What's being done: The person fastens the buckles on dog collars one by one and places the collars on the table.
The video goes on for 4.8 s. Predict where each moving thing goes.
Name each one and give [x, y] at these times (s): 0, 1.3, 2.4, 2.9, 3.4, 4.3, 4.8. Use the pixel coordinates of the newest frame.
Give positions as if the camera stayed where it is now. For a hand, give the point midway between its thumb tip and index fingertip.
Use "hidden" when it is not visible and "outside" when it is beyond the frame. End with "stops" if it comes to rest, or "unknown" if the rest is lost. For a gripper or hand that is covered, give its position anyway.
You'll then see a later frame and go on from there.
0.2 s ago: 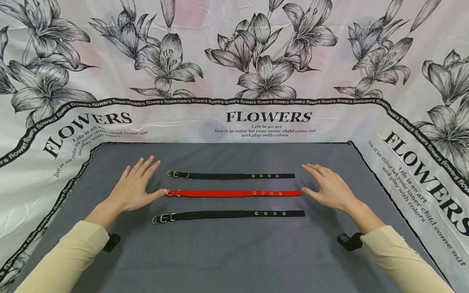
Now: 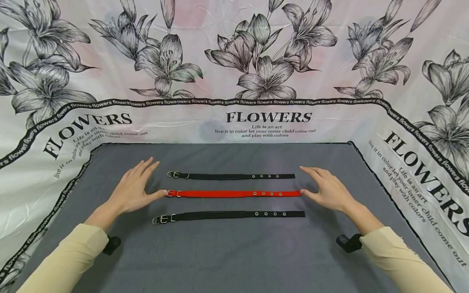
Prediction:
black dog collar: [229, 215] [229, 215] [229, 215] [229, 212] [229, 200] [231, 188] [230, 186]
left hand: [168, 176] [179, 209] [182, 219] [181, 215] [180, 204] [174, 184] [177, 178]
right hand: [303, 180] [287, 205] [289, 214] [288, 210] [290, 198] [298, 183] [292, 173]

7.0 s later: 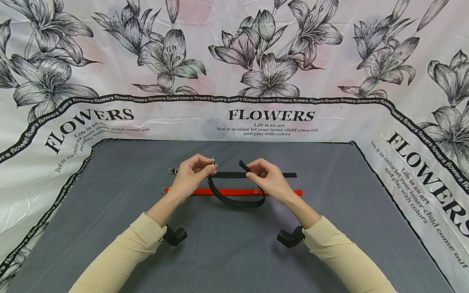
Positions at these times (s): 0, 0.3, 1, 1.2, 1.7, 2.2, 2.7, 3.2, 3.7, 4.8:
left hand: [218, 166] [223, 167] [232, 172] [232, 172] [231, 174] [233, 172] [234, 173] [229, 166] [232, 169] [236, 174]
right hand: [250, 171] [248, 173] [243, 176] [242, 177] [241, 178] [241, 177] [237, 176] [240, 175] [239, 174] [243, 169]

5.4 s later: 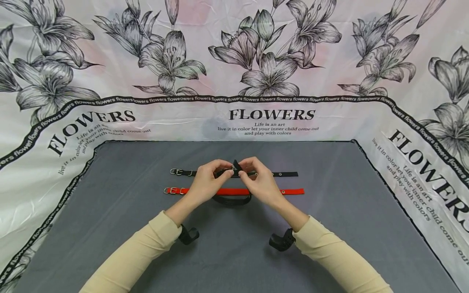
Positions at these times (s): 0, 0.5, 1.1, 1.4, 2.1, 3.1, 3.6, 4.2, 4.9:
black dog collar: [232, 202] [228, 200] [226, 196] [227, 197] [229, 198] [226, 197] [224, 200] stops
left hand: [237, 169] [236, 167] [237, 167] [238, 169] [232, 162] [224, 154] [226, 156] [236, 169] [238, 170]

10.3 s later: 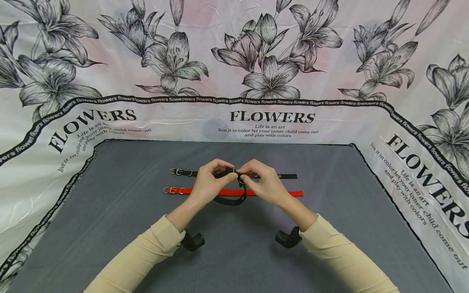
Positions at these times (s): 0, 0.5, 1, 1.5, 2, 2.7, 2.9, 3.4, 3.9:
black dog collar: [224, 202] [223, 199] [217, 204] [203, 213] [185, 217] [167, 231] stops
left hand: [239, 170] [233, 166] [220, 166] [200, 176] [179, 181] [162, 196] [161, 199] [161, 202] [161, 192]
right hand: [243, 176] [242, 180] [239, 183] [223, 185] [205, 187] [189, 201] [187, 202] [187, 202] [192, 194]

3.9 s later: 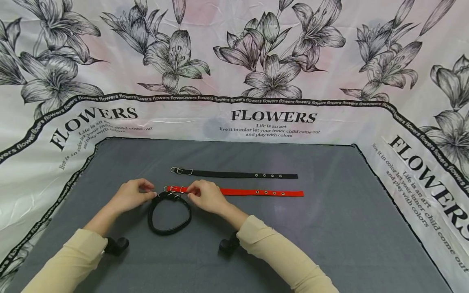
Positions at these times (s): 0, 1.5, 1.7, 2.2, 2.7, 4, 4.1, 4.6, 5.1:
red dog collar: [234, 192] [234, 192] [234, 192] [234, 192] [234, 192] [233, 174] [232, 173] [229, 172] [229, 166]
left hand: [161, 190] [200, 180] [202, 184] [200, 191] [198, 192] [189, 174] [187, 173] [177, 172] [176, 165]
right hand: [193, 193] [259, 180] [263, 182] [272, 191] [275, 192] [282, 176] [282, 175] [289, 172] [290, 167]

